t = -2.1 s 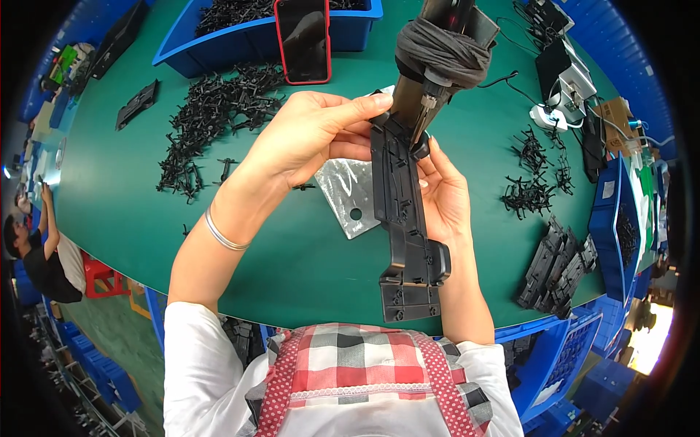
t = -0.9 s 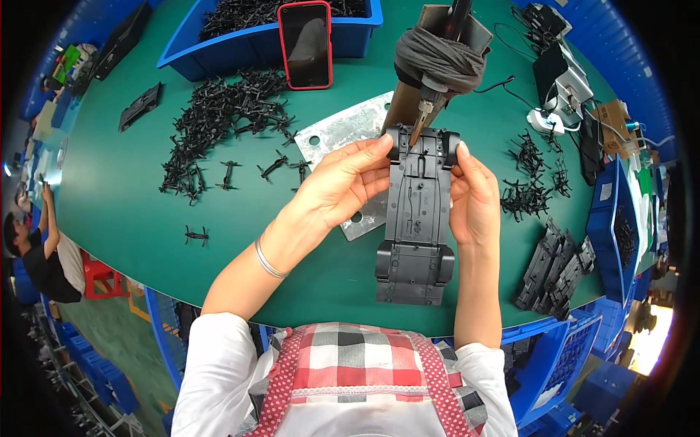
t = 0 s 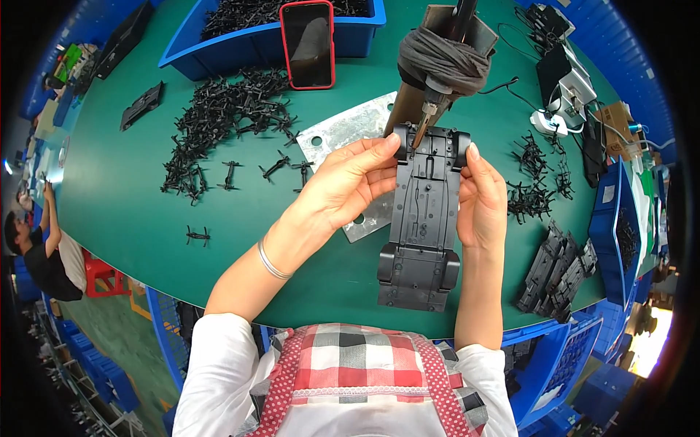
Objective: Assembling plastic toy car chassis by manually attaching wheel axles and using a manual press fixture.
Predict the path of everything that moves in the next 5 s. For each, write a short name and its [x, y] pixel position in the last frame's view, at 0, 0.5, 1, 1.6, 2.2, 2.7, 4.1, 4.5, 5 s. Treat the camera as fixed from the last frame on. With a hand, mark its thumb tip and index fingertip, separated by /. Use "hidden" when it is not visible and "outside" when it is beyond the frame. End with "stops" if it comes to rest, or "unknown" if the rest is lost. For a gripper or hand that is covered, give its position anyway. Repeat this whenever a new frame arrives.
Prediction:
black toy car chassis: [424, 215] [423, 218] [423, 217] [424, 217] [426, 218] [426, 218] [547, 299] [539, 294] [519, 283]
tangled bunch of black axles: [529, 200] [529, 200] [529, 200] [529, 200] [529, 200] [529, 200] [529, 200] [524, 195] [498, 215]
left hand: [391, 136]/[398, 142] [391, 137]/[399, 140] [387, 138]/[399, 140] [385, 136]/[400, 139] [391, 136]/[398, 138] [389, 136]/[394, 139] [517, 237]/[527, 228] [520, 165]/[520, 159] [455, 215]/[450, 210]
right hand: [474, 145]/[456, 148] [472, 144]/[456, 150] [470, 140]/[453, 145] [469, 137]/[454, 143] [470, 139]/[455, 148] [472, 138]/[454, 143] [543, 315]/[542, 281] [539, 310]/[535, 275] [528, 294]/[513, 261]

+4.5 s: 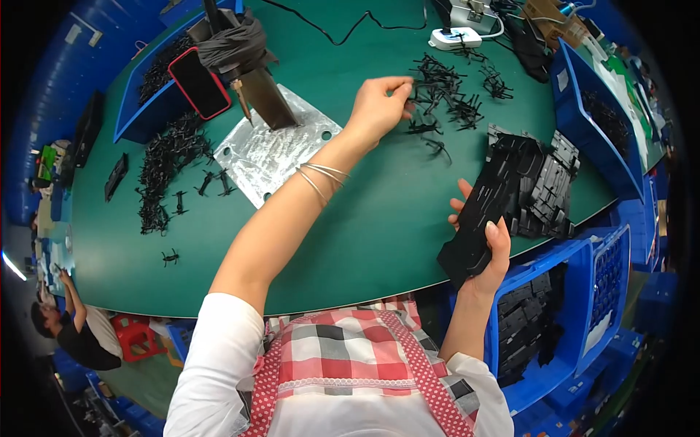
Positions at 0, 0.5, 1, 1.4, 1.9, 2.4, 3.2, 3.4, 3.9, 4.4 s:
black toy car chassis: [490, 208] [454, 202] [444, 193] [425, 189] [396, 185] [382, 190] [380, 190] [382, 191] [385, 190] [378, 192]
black plastic wheel axle: hidden [372, 177] [382, 199] hidden hidden hidden hidden hidden [368, 261] [357, 251]
tangled bunch of black axles: [431, 111] [395, 141] [395, 141] [395, 141] [395, 141] hidden hidden hidden hidden hidden
left hand: [410, 86]/[413, 80] [360, 162]/[358, 161] [368, 213]/[379, 197] [364, 252]/[391, 233] [360, 261]/[379, 241] [355, 260]/[373, 244] [350, 267]/[367, 249] [350, 268]/[366, 251] [347, 272]/[362, 254] [349, 263]/[345, 235]
right hand: [493, 225]/[480, 188] [467, 210]/[441, 182] [468, 203]/[431, 167] unknown

